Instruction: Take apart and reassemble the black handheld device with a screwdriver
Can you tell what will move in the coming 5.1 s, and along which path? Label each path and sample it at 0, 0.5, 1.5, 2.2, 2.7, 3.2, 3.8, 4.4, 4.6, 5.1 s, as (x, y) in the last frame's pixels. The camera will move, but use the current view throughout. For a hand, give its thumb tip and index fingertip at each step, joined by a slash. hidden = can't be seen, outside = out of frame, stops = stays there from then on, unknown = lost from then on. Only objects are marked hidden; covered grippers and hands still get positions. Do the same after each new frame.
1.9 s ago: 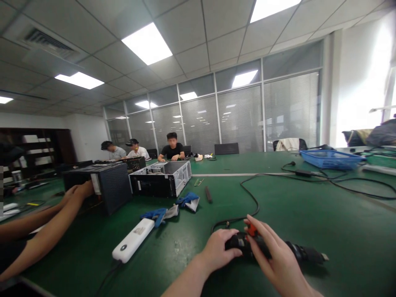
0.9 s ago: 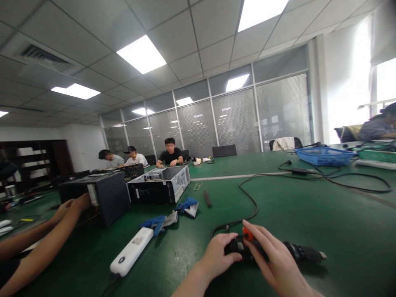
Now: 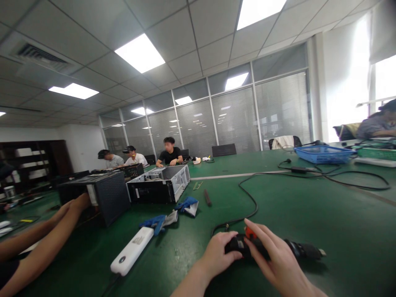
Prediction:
orange and black screwdriver: (250, 235) (249, 235) (249, 237) (250, 239) (260, 228) (247, 228) (240, 219) (243, 221) (243, 220) (241, 224)
black corded curling iron: (273, 247) (273, 248) (271, 251) (275, 256) (273, 255) (277, 258) stops
left hand: (244, 261)/(241, 234) (244, 261)/(241, 235) (242, 264)/(240, 244) (243, 267)/(241, 243) (244, 263)/(243, 238) (244, 249)/(248, 244) (243, 250)/(247, 243) (245, 254)/(247, 243) stops
right hand: (252, 243)/(244, 222) (253, 244)/(245, 221) (251, 245)/(244, 224) (252, 249)/(246, 224) (261, 235)/(267, 213) (247, 233)/(246, 211) (242, 221)/(238, 201) (242, 225)/(241, 202) (243, 224)/(242, 202) (241, 227)/(237, 206)

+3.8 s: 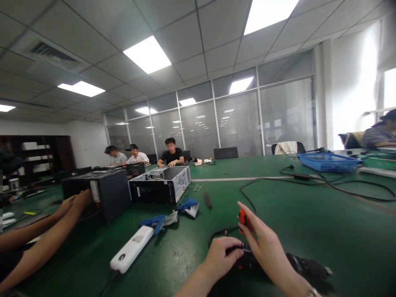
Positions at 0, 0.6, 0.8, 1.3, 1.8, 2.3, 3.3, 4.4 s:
right hand: (244, 224)/(240, 204) (243, 228)/(243, 206) (244, 227)/(244, 206) (242, 231)/(239, 209) (242, 233)/(237, 212) stops

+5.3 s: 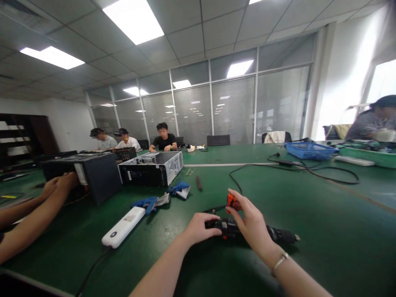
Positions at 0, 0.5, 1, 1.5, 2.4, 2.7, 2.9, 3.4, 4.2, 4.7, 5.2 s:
orange and black screwdriver: (231, 204) (227, 204) (227, 206) (229, 206) (214, 216) (208, 208) (210, 209) (211, 211) stops
left hand: (221, 233)/(222, 220) (221, 235)/(223, 222) (220, 239)/(222, 220) (220, 239)/(222, 220) (222, 239)/(221, 231) stops
right hand: (231, 207)/(228, 190) (230, 209)/(228, 190) (228, 210)/(227, 191) (228, 209)/(228, 192) (215, 221)/(210, 206) (212, 213)/(205, 196) (212, 214)/(205, 196) (215, 215)/(206, 199) stops

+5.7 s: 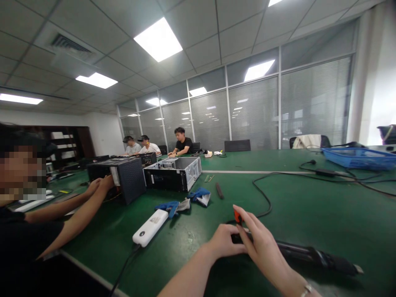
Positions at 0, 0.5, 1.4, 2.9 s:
orange and black screwdriver: (238, 220) (241, 217) (270, 280) (254, 254)
black corded curling iron: (291, 252) (291, 248) (288, 246) (285, 237)
left hand: (250, 250)/(249, 241) (251, 245)/(250, 240) (246, 240)/(246, 224) (264, 265)/(260, 255)
right hand: (243, 226)/(235, 207) (245, 222)/(237, 205) (270, 284)/(254, 263) (285, 241)/(279, 229)

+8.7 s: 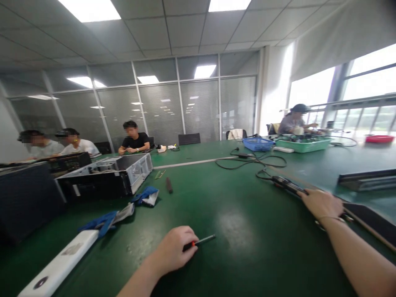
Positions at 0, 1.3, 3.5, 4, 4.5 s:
orange and black screwdriver: (193, 244) (193, 243) (192, 246) (192, 248) (204, 260)
black corded curling iron: hidden (304, 190) (289, 188) (299, 192) (299, 192)
black flat hair straightener: hidden hidden hidden (280, 198) (248, 205)
left hand: (196, 249)/(201, 247) (194, 246)/(200, 246) (194, 252)/(198, 250) (197, 257)/(200, 250) (211, 275)/(214, 263)

